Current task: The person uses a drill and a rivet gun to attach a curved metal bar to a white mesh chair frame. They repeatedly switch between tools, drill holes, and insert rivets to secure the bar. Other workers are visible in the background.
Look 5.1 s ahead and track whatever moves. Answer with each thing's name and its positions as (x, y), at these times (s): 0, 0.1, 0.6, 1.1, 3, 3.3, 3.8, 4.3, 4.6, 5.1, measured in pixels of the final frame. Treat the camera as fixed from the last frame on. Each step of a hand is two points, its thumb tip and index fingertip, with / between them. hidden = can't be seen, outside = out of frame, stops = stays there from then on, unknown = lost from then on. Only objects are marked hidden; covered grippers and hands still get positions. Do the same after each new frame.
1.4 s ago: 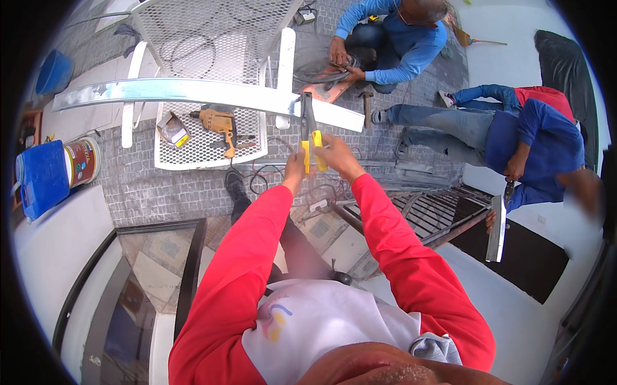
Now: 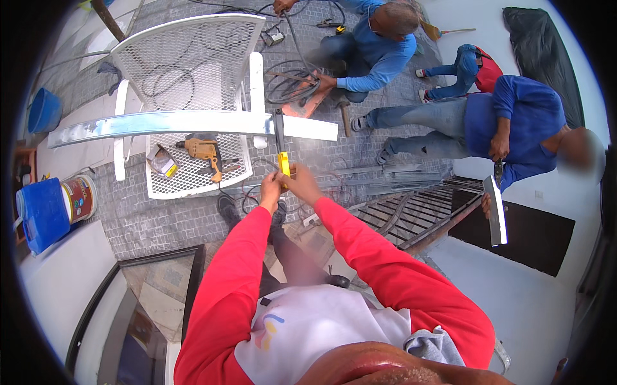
yellow-handled rivet gun: (281, 146) (283, 145) (280, 148) (282, 148) (324, 209) (301, 228) (201, 215) (191, 179) stops
long silver metal bar: (196, 122) (196, 122) (196, 122) (196, 122) (196, 122) (196, 122) (196, 122) (196, 122) (196, 122) (176, 127)
left hand: (280, 171)/(284, 171) (280, 170)/(283, 170) (275, 171)/(279, 175) (288, 176)/(284, 173) (296, 229)/(281, 225) (273, 226)/(260, 223) (197, 210)/(189, 211) (194, 191)/(187, 189) (204, 222)/(203, 222) (201, 242)/(201, 240)
right hand: (282, 176)/(288, 169) (280, 173)/(288, 166) (278, 169)/(281, 159) (269, 158)/(271, 166) (299, 237)/(294, 227) (282, 254)/(274, 243) (327, 256)/(326, 254) (282, 234)/(282, 226) (240, 154)/(241, 121) (231, 142)/(228, 123)

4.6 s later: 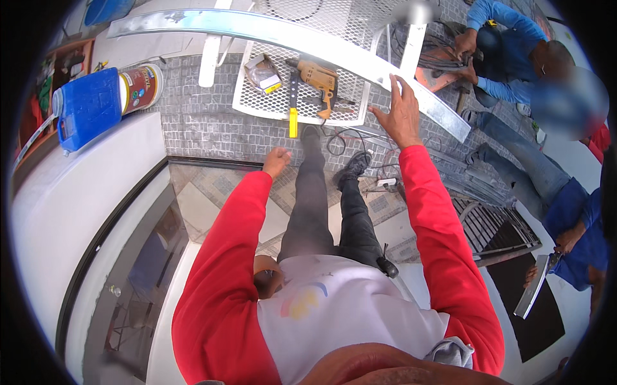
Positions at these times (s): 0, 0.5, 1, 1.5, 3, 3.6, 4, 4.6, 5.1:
long silver metal bar: (299, 38) (299, 43) (324, 110) (366, 191) (459, 265) (470, 273) (487, 283) (483, 337) (462, 373)
paint-stained metal stepladder: (442, 305) (442, 305) (442, 305) (442, 305) (442, 305) (415, 313) (390, 331) (338, 348) (325, 341)
left hand: (289, 152)/(286, 150) (281, 174)/(280, 171) (256, 66)/(263, 70) (305, 127)/(301, 128) (448, 341)/(471, 322) (458, 342)/(481, 327) (470, 344)/(493, 327) (467, 364)/(484, 355) (466, 378)/(474, 377)
right hand: (373, 109)/(391, 77) (365, 89)/(370, 68) (355, 168)/(375, 138) (394, 264)/(408, 253) (413, 314)/(414, 309) (426, 318)/(420, 317) (391, 331)/(384, 330) (331, 340)/(325, 340) (306, 329)/(302, 330)

